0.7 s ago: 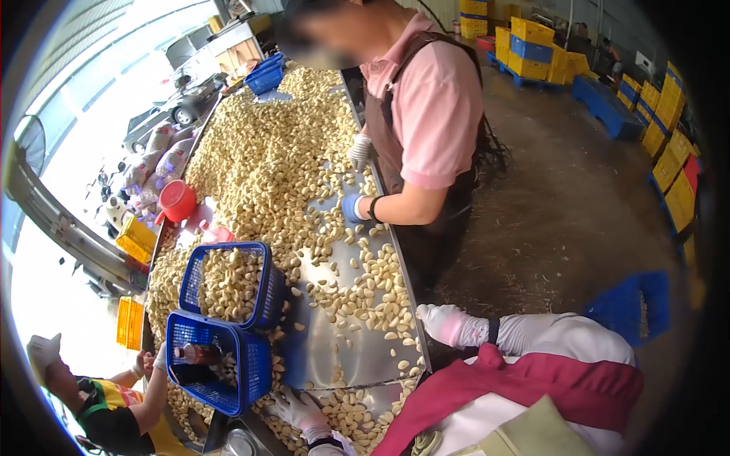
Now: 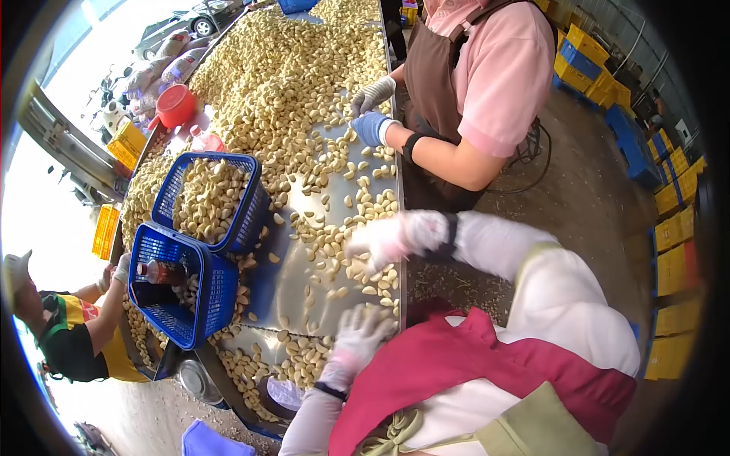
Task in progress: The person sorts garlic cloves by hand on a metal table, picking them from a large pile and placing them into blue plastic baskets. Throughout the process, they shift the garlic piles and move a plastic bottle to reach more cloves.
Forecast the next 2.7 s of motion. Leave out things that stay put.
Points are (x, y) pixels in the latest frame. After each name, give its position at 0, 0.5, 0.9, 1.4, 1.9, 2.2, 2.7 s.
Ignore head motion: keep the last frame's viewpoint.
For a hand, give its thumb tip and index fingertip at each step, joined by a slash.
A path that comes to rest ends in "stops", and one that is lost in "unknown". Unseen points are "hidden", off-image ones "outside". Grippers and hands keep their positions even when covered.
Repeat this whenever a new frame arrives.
loose peeled garlic cloves: (351, 253) (316, 280) (316, 263) (310, 249) (291, 308) (305, 307) (295, 326)
left hand: (379, 340)/(376, 314) (277, 339)/(260, 322) (267, 348)/(249, 336) stops
right hand: (365, 270)/(349, 255) (321, 263)/(312, 255) (313, 235)/(307, 233) (234, 150)/(235, 131) (272, 303)/(258, 279) (355, 264)/(347, 253) (294, 312)/(283, 309)

